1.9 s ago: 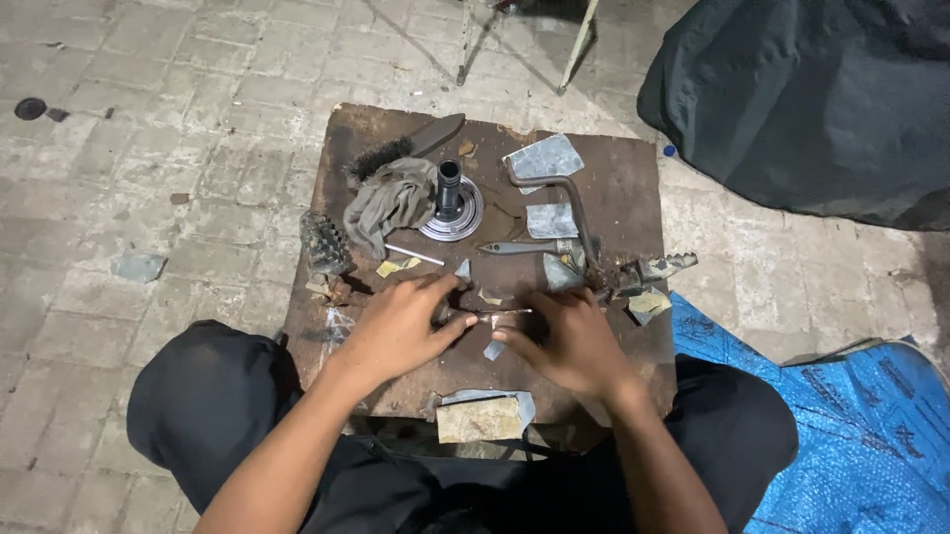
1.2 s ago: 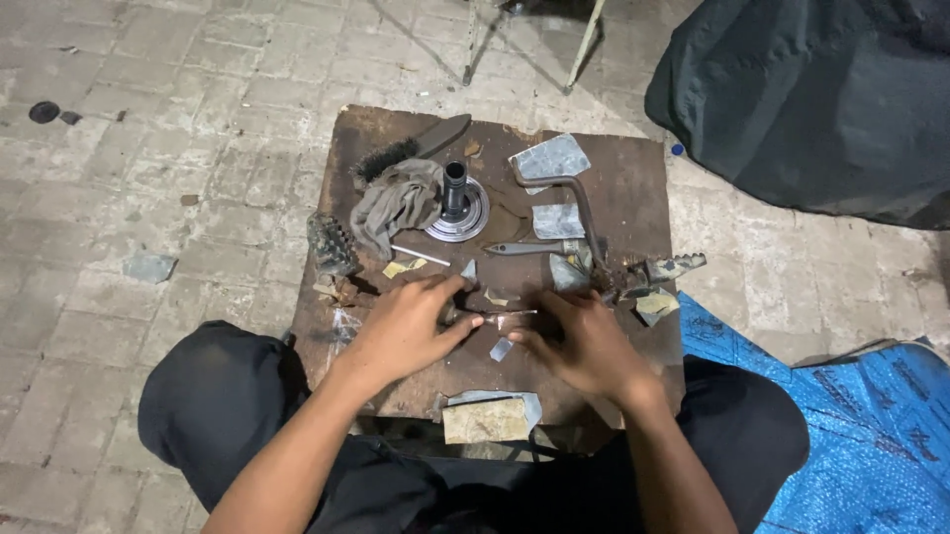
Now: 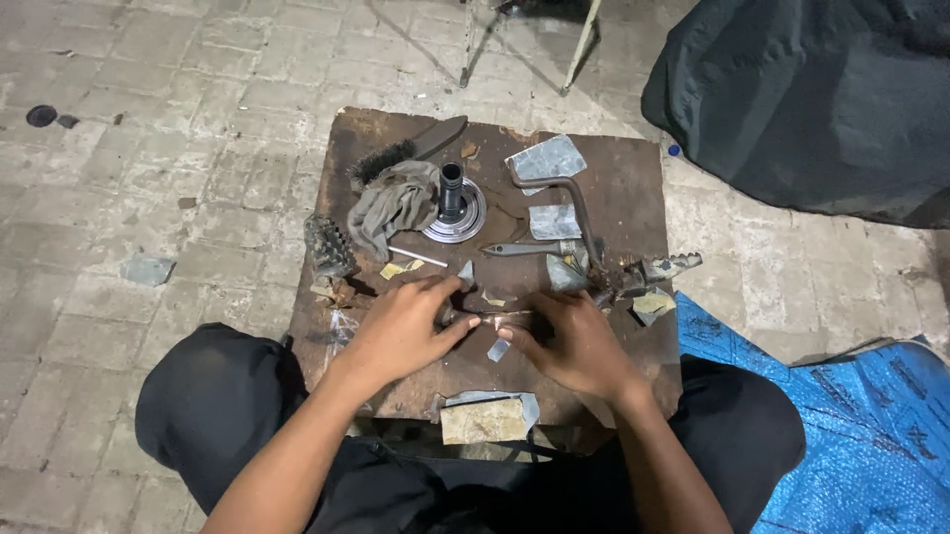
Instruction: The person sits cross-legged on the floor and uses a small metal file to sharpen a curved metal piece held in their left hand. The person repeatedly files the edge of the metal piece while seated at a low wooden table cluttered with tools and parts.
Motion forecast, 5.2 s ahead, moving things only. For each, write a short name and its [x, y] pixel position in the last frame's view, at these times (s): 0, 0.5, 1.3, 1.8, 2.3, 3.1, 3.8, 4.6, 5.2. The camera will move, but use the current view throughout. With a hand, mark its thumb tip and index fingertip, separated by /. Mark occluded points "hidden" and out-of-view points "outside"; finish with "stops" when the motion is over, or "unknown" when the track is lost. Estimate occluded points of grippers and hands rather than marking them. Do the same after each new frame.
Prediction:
right hand: [502, 333]/[515, 324] [498, 338]/[509, 314] [488, 328]/[516, 316] [505, 341]/[515, 320] [514, 338]/[518, 321] [537, 337]/[530, 321] [541, 338]/[534, 324] [540, 337]/[520, 321] [537, 339]/[533, 313]

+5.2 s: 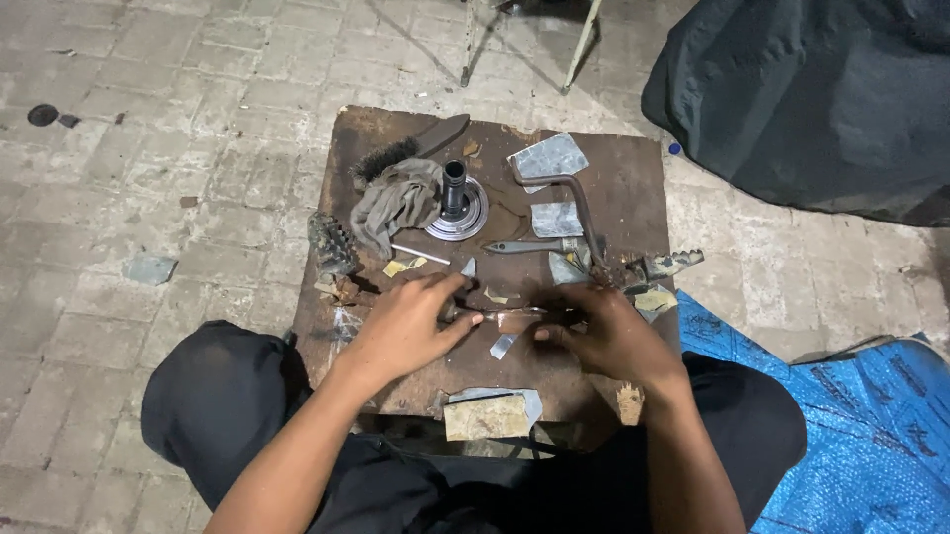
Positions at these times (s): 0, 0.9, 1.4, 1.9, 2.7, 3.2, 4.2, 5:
right hand: [540, 337]/[536, 310] [547, 340]/[536, 317] [550, 341]/[542, 321] [544, 336]/[535, 316] [537, 339]/[531, 321] [528, 341]/[522, 316] [499, 333]/[513, 321] [537, 330]/[537, 308]

